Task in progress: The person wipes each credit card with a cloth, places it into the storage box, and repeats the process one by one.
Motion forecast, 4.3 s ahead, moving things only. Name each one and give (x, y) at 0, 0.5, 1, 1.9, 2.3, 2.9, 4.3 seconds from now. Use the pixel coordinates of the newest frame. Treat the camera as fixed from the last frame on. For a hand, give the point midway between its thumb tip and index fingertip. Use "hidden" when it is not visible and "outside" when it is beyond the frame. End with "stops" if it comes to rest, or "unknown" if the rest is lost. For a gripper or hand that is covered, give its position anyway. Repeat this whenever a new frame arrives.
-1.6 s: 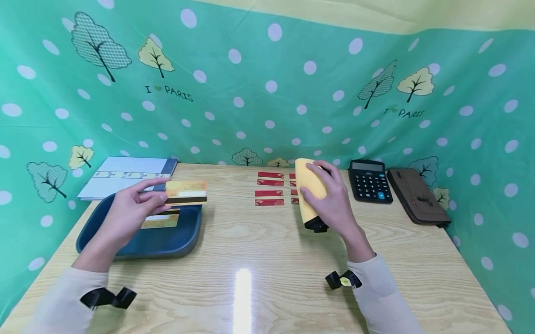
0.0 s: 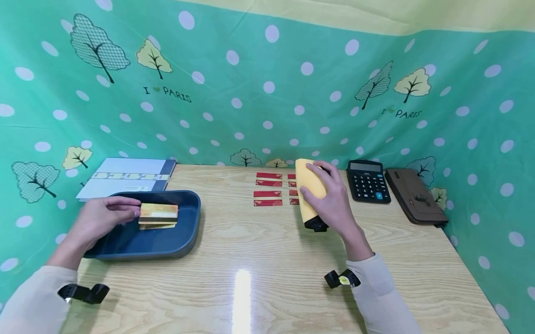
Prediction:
folded yellow cloth: (310, 193) (320, 190) (333, 187) (337, 187) (335, 187) (334, 187) (302, 198)
red credit card: (267, 199) (267, 199) (267, 199) (268, 198) (268, 199) (266, 197) (263, 181)
left hand: (134, 208) (176, 189) (248, 190) (257, 198) (256, 199) (254, 195) (244, 179)
right hand: (301, 177) (312, 174) (327, 170) (331, 169) (330, 169) (328, 170) (292, 183)

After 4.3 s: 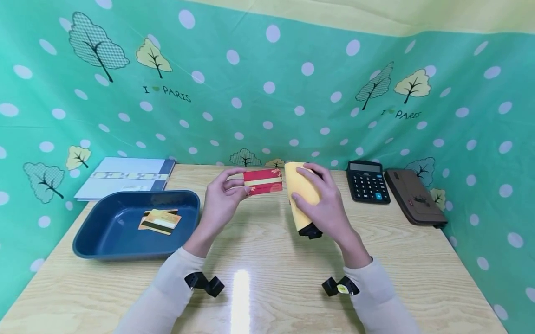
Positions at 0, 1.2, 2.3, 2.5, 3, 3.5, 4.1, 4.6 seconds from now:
folded yellow cloth: (303, 199) (286, 207) (285, 208) (290, 204) (301, 198) (306, 196) stops
left hand: (244, 180) (254, 185) (256, 188) (255, 188) (253, 186) (249, 184) stops
right hand: (292, 184) (273, 195) (273, 194) (278, 190) (292, 182) (298, 180) stops

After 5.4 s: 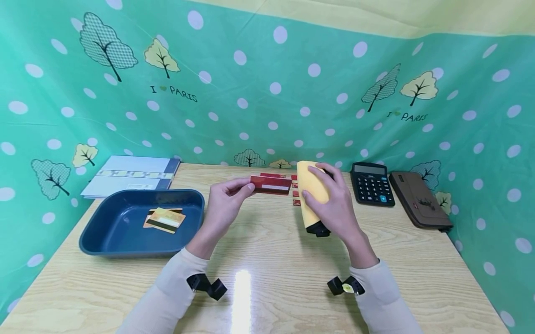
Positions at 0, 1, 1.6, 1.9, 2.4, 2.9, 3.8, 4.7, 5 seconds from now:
folded yellow cloth: (313, 197) (304, 201) (297, 205) (292, 207) (286, 212) (286, 210) (308, 198) (317, 194) (318, 195)
red credit card: (271, 186) (271, 183) (271, 186) (269, 187) (264, 188) (264, 189) (277, 189) (208, 186) (179, 194)
left hand: (250, 183) (251, 180) (258, 183) (260, 185) (262, 186) (262, 187) (259, 186) (186, 181) (153, 188)
right hand: (304, 181) (295, 185) (285, 191) (281, 193) (273, 198) (274, 196) (299, 182) (308, 178) (310, 178)

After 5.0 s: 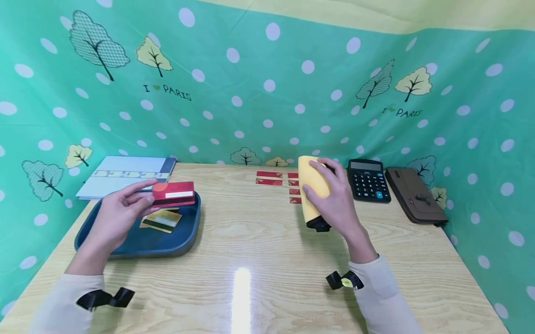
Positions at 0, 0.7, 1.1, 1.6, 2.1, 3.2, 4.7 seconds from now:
folded yellow cloth: (313, 192) (315, 191) (315, 192) (318, 191) (336, 184) (360, 180) (357, 181)
red credit card: (174, 194) (166, 213) (165, 212) (166, 219) stops
red credit card: (296, 196) (296, 196) (296, 196) (296, 196) (296, 196) (296, 196) (307, 195)
left hand: (148, 188) (146, 204) (146, 203) (141, 201) (186, 189) (288, 197) (290, 195)
right hand: (305, 176) (306, 175) (306, 175) (310, 174) (331, 167) (359, 161) (355, 162)

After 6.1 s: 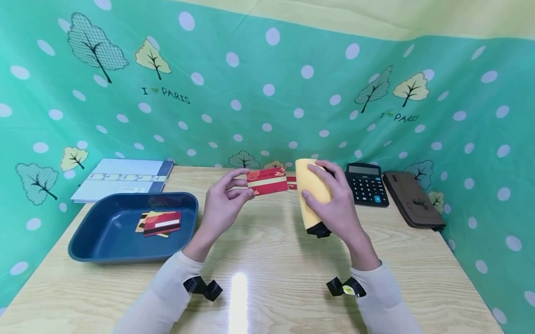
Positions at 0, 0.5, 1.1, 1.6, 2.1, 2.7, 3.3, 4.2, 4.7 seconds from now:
folded yellow cloth: (311, 196) (299, 202) (291, 206) (281, 214) (279, 215) (294, 205) (307, 199) stops
red credit card: (267, 181) (266, 183) (266, 187) (260, 190) (259, 192) (268, 190) (266, 182) stops
left hand: (248, 181) (248, 183) (254, 186) (257, 189) (257, 190) (255, 190) (244, 181) stops
right hand: (303, 180) (289, 188) (279, 193) (267, 201) (266, 202) (283, 190) (298, 182) stops

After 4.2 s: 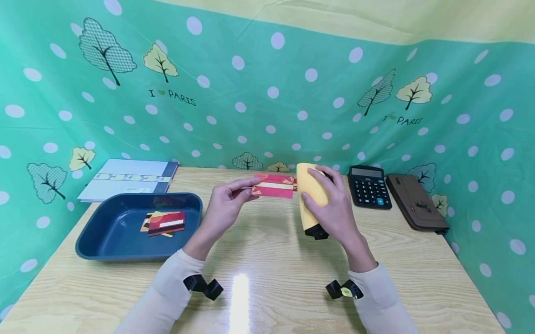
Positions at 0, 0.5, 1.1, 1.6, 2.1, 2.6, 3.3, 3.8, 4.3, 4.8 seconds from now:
folded yellow cloth: (312, 199) (311, 200) (311, 199) (311, 200) (310, 200) (303, 203) (295, 207) (287, 213) (283, 215) (288, 211)
red credit card: (273, 186) (270, 186) (266, 183) (267, 186) (268, 185) (270, 186) (270, 189) (265, 192) (261, 193) (266, 192)
right hand: (303, 183) (303, 183) (303, 183) (302, 183) (301, 184) (293, 188) (284, 193) (274, 200) (270, 203) (276, 197)

